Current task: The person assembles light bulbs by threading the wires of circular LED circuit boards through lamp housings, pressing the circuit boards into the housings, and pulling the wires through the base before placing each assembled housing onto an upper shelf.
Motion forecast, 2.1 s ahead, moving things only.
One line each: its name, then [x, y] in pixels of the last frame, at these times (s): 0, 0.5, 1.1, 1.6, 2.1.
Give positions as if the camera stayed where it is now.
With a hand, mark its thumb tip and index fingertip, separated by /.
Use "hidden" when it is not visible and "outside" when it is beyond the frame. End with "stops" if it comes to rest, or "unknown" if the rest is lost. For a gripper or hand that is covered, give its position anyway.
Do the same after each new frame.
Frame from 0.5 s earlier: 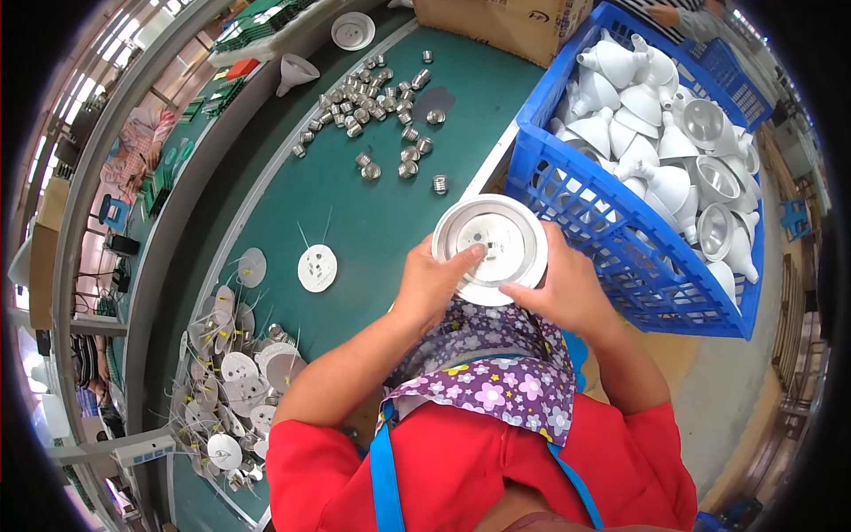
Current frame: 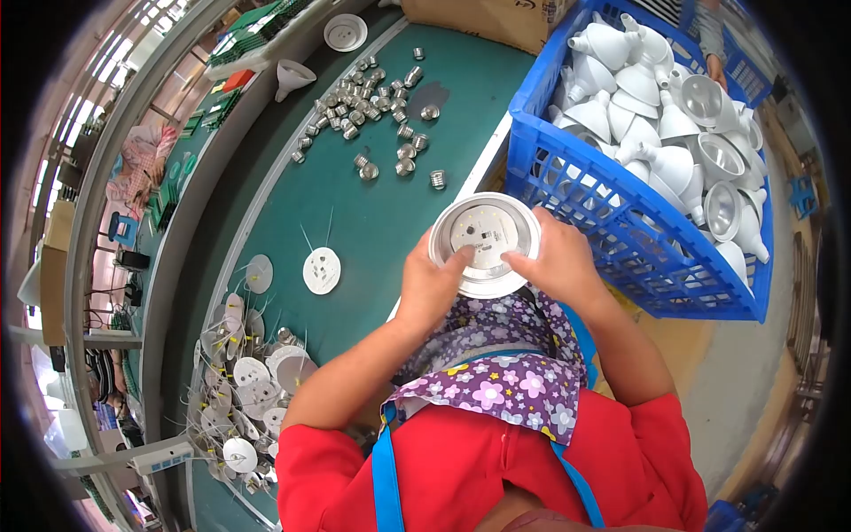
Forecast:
white lamp housing with LED board: [485, 245] [481, 256] [479, 256] [501, 265] [491, 239]
left hand: [473, 253]/[464, 221] [473, 244]/[466, 229] [466, 247]/[460, 227] [484, 266]/[480, 233] [483, 236]/[476, 218]
right hand: [508, 256]/[530, 226] [507, 262]/[526, 238] [504, 268]/[521, 243] [540, 201]/[523, 193] [514, 252]/[529, 212]

